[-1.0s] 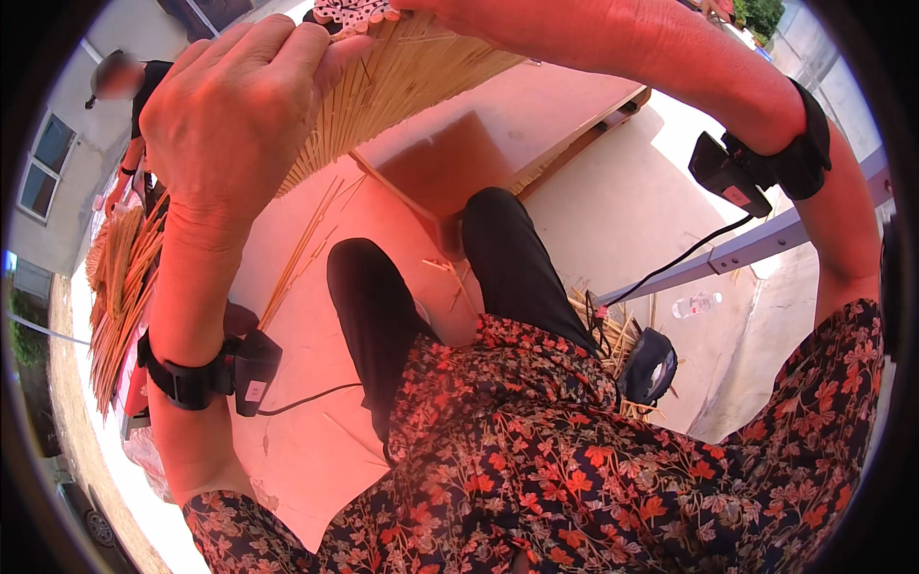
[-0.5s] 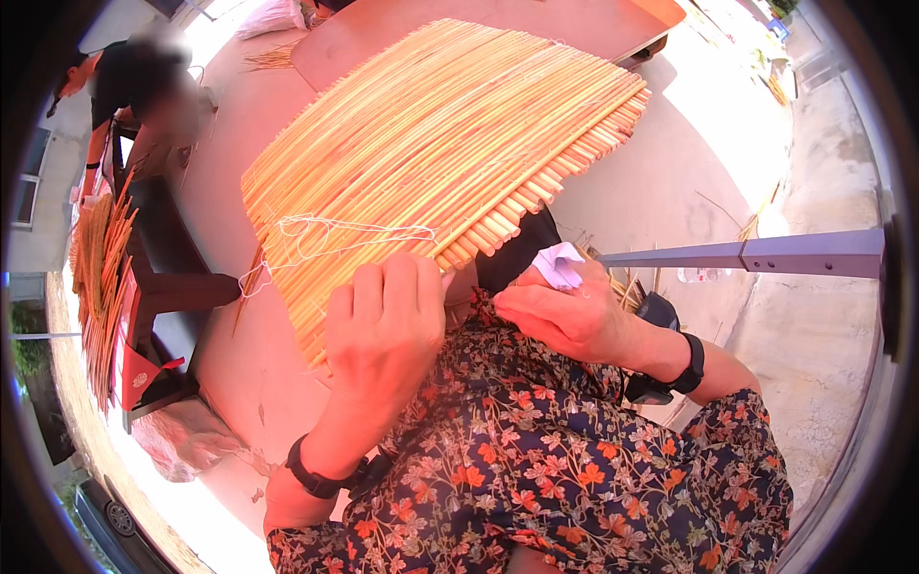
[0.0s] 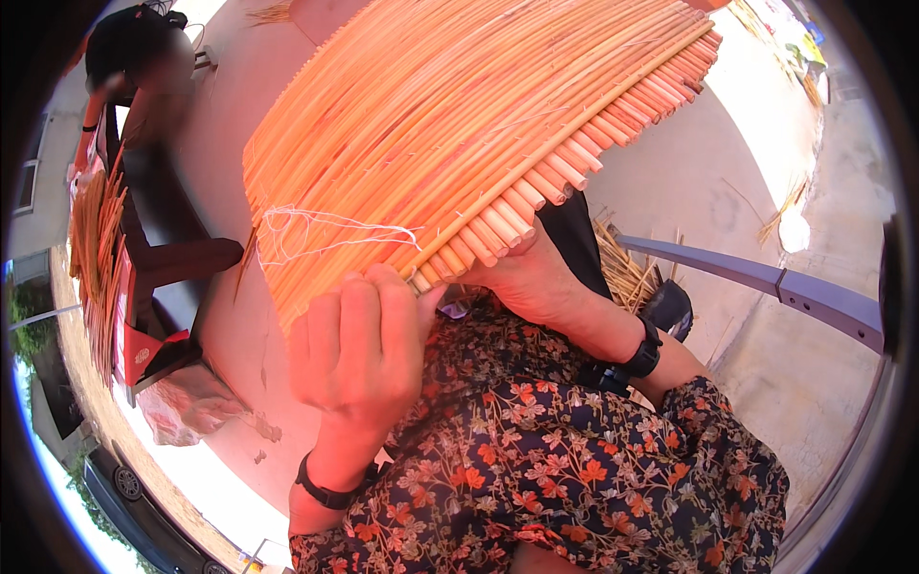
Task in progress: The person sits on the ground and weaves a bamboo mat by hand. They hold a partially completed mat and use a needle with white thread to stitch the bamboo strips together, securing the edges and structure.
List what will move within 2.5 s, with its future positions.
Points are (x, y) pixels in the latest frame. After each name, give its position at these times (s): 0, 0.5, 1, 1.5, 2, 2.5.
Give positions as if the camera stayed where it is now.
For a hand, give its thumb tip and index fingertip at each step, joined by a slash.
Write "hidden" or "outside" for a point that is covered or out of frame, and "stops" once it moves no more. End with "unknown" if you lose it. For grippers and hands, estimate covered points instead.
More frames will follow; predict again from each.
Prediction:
bamboo strip mat: (459, 129) (454, 123) (454, 135) (454, 130) (444, 117) (440, 110)
needle with white thread: (333, 232) (330, 229) (335, 236) (335, 234) (326, 235) (353, 240)
left hand: (430, 277)/(379, 278) (427, 276)/(364, 270) (434, 285)/(384, 270) (435, 272)/(386, 274) (422, 268)/(362, 268) (405, 265)/(349, 263)
right hand: (439, 267)/(430, 214) (475, 289)/(463, 275) (455, 276)/(437, 243) (448, 279)/(439, 226) (567, 198)/(561, 197) (655, 135)/(647, 140)

